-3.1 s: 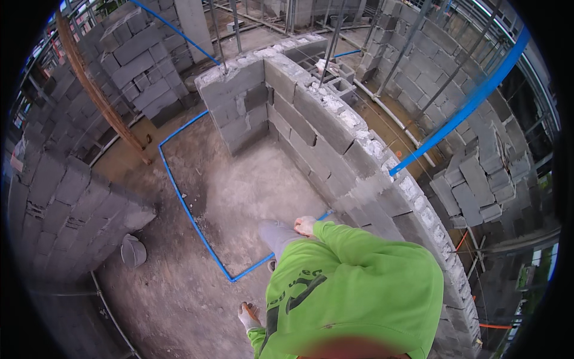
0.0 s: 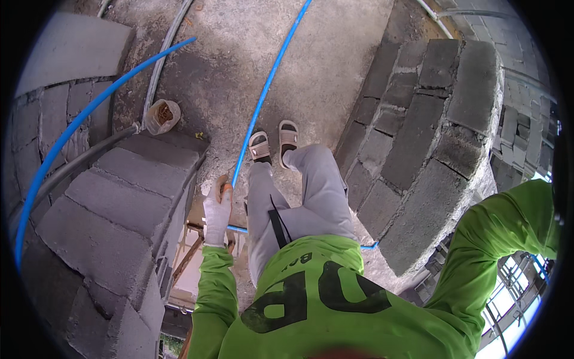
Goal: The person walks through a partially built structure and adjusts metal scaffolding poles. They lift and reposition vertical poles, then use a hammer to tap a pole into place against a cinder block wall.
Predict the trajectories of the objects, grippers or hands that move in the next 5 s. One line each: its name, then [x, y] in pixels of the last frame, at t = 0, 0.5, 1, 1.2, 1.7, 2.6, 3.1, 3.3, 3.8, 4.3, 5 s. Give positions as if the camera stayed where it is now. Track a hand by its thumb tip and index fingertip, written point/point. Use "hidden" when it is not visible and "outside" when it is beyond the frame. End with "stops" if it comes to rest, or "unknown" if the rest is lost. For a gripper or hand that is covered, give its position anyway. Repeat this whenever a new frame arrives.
left hand: [232, 192]/[228, 184] [228, 167]/[229, 170] [232, 27]/[232, 35] outside outside unknown

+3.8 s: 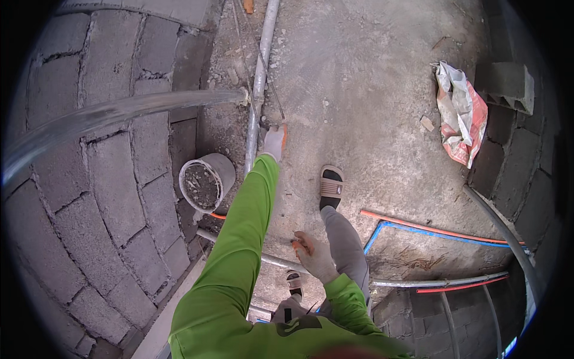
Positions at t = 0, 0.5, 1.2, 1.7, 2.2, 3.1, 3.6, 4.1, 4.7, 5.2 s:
long ribbed steel rebar rod: [263, 61] [259, 34] [473, 317] [340, 310] outside outside [446, 311] hidden outside hidden
left hand: [286, 128]/[282, 128] [312, 185]/[315, 194] [202, 266]/[206, 262] [209, 264]/[215, 259] [239, 251]/[245, 245] [379, 218]/[383, 225] [281, 133]/[275, 139] [364, 183]/[378, 155] [418, 323]/[427, 314] [448, 83]/[438, 63]
right hand: [298, 249]/[298, 237] [321, 182]/[316, 179] [405, 276]/[404, 280] [346, 315]/[354, 317] [335, 338]/[342, 331] outside [353, 356]/[354, 355] outside outside unknown

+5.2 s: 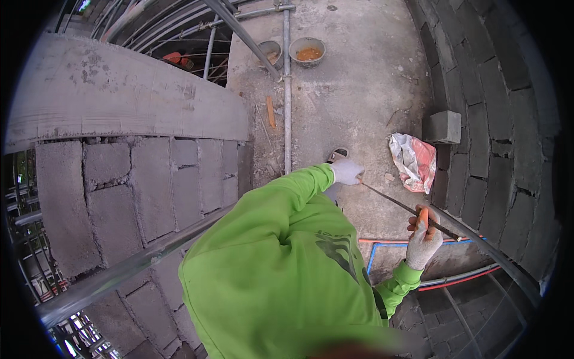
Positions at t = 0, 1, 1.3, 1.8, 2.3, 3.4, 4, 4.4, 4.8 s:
long ribbed steel rebar rod: [381, 194] [383, 77] [402, 108] [414, 212] [357, 332] [378, 293] [336, 305] [291, 303] [277, 316]
left hand: [358, 183]/[358, 173] [316, 146]/[318, 150] [307, 153]/[306, 156] [319, 146]/[317, 148] [365, 179]/[363, 176] [288, 182]/[284, 181] [325, 120]/[324, 122] [365, 119]/[364, 117] [395, 247]/[394, 245]
right hand: [424, 215]/[422, 209] [425, 84]/[418, 95] [437, 128]/[430, 127] [424, 245]/[422, 237] [355, 339]/[357, 334] [397, 301]/[395, 297] [336, 329]/[335, 326] [286, 314]/[287, 311] [278, 322]/[279, 320]

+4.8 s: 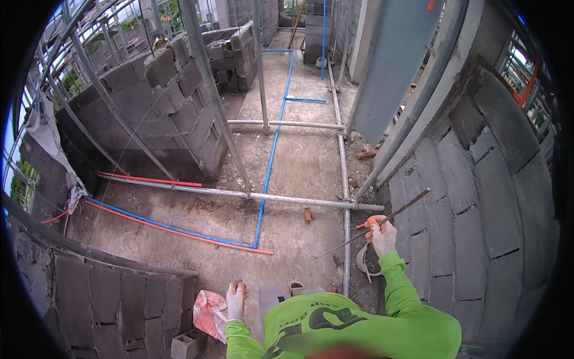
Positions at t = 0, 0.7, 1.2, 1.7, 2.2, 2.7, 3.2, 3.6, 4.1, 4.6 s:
long ribbed steel rebar rod: [372, 230] [356, 209] [339, 192] [333, 129] [342, 115] [331, 90] [324, 75] [313, 63] [299, 52] [274, 40]
left hand: [240, 286]/[240, 283] [242, 251]/[242, 254] [266, 167]/[266, 169] [259, 136]/[257, 142] [285, 118]/[284, 126] [276, 68]/[276, 72] [280, 72]/[280, 76] [283, 60]/[282, 64] [292, 76]/[293, 79] [307, 87]/[308, 87]
right hand: [371, 221]/[370, 221] [344, 211]/[343, 210] [336, 191]/[336, 192] [333, 123]/[332, 124] [341, 110]/[340, 114] [335, 93]/[335, 96] [327, 87]/[328, 89] [317, 76]/[318, 79] [303, 58]/[305, 61] [286, 47]/[288, 51]

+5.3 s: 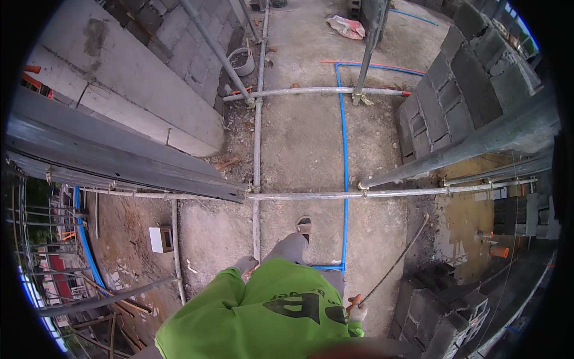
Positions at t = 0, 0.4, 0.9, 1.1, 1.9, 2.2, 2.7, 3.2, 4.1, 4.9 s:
long ribbed steel rebar rod: [395, 265] [396, 224] [373, 155] [354, 133] outside [340, 3] outside [316, 5] outside [309, 24]
shorter thin steel rebar rod: hidden hidden hidden hidden hidden hidden [257, 23] [260, 27] [288, 8] [286, 0]
left hand: [258, 262]/[256, 264] [265, 222]/[266, 222] [274, 165]/[274, 168] [272, 137]/[272, 142] [261, 73]/[261, 78] [253, 47]/[252, 52] [270, 46]/[271, 49] [270, 43]/[270, 47] [255, 30]/[253, 35] [294, 2]/[292, 6]
right hand: [359, 294]/[349, 299] [358, 263]/[354, 270] [352, 192]/[349, 201] [344, 159]/[344, 165] outside [327, 2]/[328, 5] outside outside outside [312, 15]/[323, 26]

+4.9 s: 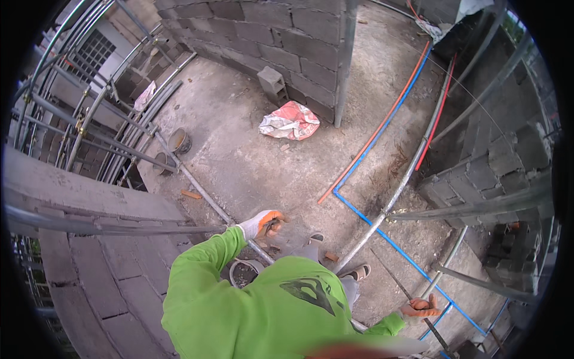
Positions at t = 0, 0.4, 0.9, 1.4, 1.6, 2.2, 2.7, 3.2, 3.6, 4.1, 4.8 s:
long ribbed steel rebar rod: [409, 296] outside [380, 352] [378, 353] [366, 348] outside [436, 355] [461, 352] [443, 353] [451, 354] [466, 355]
shorter thin steel rebar rod: [272, 223] [317, 203] [355, 232] hidden hidden hidden hidden [481, 295] [477, 283] [488, 270] [500, 291]
left hand: [279, 211]/[282, 220] [310, 170]/[315, 190] [360, 236]/[361, 235] [369, 251]/[361, 241] [384, 255]/[379, 246] [438, 276]/[431, 275] [460, 298]/[452, 297] [486, 288]/[482, 291] [488, 283]/[486, 285] [495, 282]/[496, 283] [504, 297]/[503, 298]
right hand: [434, 310]/[435, 295] outside [386, 346]/[386, 342] [383, 342]/[380, 340] [374, 336]/[371, 335] outside [424, 346]/[423, 346] [448, 353]/[446, 351] [439, 355]/[437, 354] [461, 349]/[459, 349] [471, 343]/[470, 343]

